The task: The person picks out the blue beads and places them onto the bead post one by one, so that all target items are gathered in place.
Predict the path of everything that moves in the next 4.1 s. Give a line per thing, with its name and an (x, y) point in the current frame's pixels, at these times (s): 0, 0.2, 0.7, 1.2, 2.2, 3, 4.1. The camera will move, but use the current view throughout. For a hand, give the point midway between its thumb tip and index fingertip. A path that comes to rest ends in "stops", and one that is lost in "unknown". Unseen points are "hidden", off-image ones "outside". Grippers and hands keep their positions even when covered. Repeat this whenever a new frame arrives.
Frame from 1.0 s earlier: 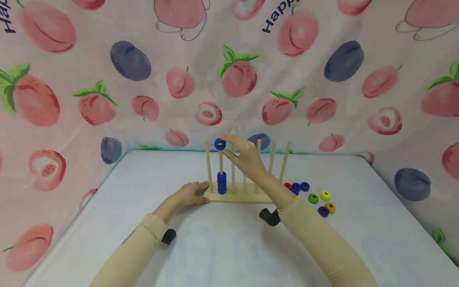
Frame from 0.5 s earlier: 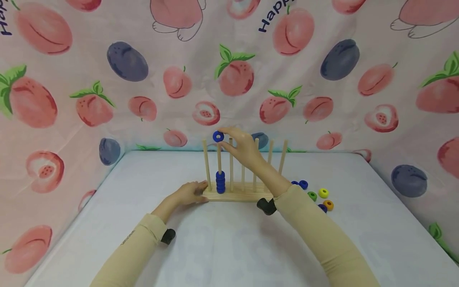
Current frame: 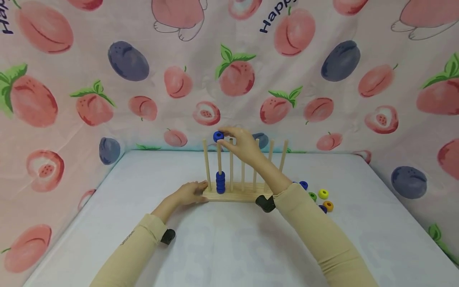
blue bead: (219, 136) (218, 137) (220, 170) stops
right hand: (219, 137) (219, 136) (218, 139) (220, 138) (244, 146) (264, 169) (292, 175)

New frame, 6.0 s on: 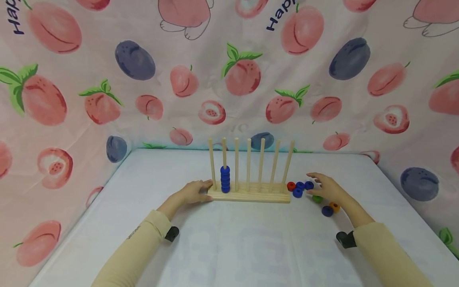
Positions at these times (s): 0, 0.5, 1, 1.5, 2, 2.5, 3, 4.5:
blue bead: (309, 186) (309, 186) (309, 185) (310, 182) (312, 183) (308, 185) (300, 187) (275, 198)
right hand: (307, 183) (309, 185) (309, 186) (310, 184) (311, 184) (307, 185) (299, 188) (277, 199)

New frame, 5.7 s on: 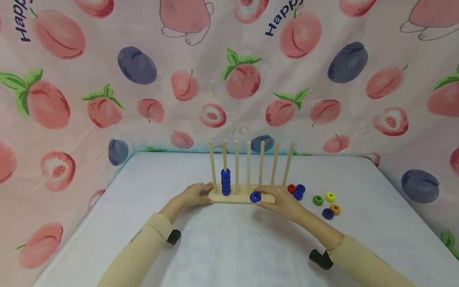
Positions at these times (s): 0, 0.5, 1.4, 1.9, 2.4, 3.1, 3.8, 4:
blue bead: (255, 197) (247, 193) (236, 177) (231, 168) (229, 162) (225, 142) stops
right hand: (255, 197) (247, 193) (237, 177) (231, 169) (230, 163) (226, 143) (225, 138) (224, 138)

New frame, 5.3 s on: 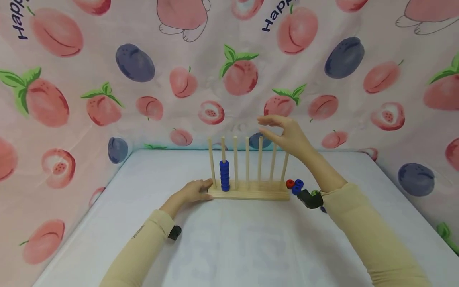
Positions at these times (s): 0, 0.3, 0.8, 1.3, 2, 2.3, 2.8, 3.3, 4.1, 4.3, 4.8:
blue bead: (299, 183) (299, 183) (299, 183) (299, 183) (299, 183) (299, 183) (299, 183) (299, 183) (301, 179) (301, 175) (300, 163)
right hand: (261, 128) (274, 133) (295, 144) (304, 156) (304, 170) (302, 174) (299, 179) (298, 182) (301, 180) (301, 175) (301, 163)

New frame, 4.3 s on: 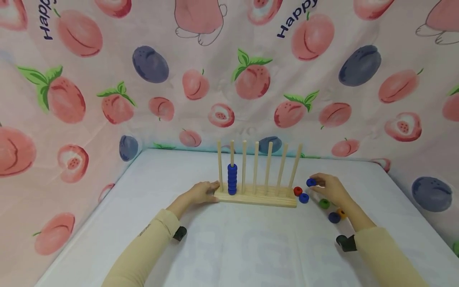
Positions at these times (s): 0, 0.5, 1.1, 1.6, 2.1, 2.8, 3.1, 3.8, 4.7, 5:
blue bead: (311, 182) (311, 170) (307, 155) (310, 146) (291, 143) (248, 147) (242, 145) (237, 137) stops
right hand: (310, 182) (311, 170) (307, 156) (309, 146) (292, 143) (248, 147) (243, 145) (237, 139) (234, 137) (234, 137)

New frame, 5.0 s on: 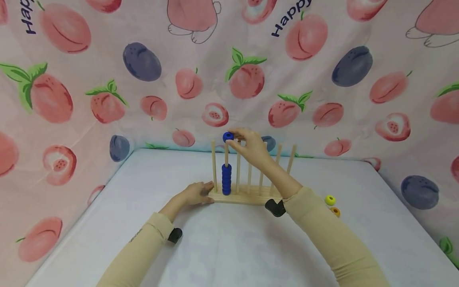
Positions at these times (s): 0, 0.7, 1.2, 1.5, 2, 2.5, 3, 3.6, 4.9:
blue bead: (228, 137) (227, 162) stops
right hand: (228, 137) (227, 137) (234, 138) (240, 142) (252, 159) (267, 179) (286, 190) (298, 189) (297, 196)

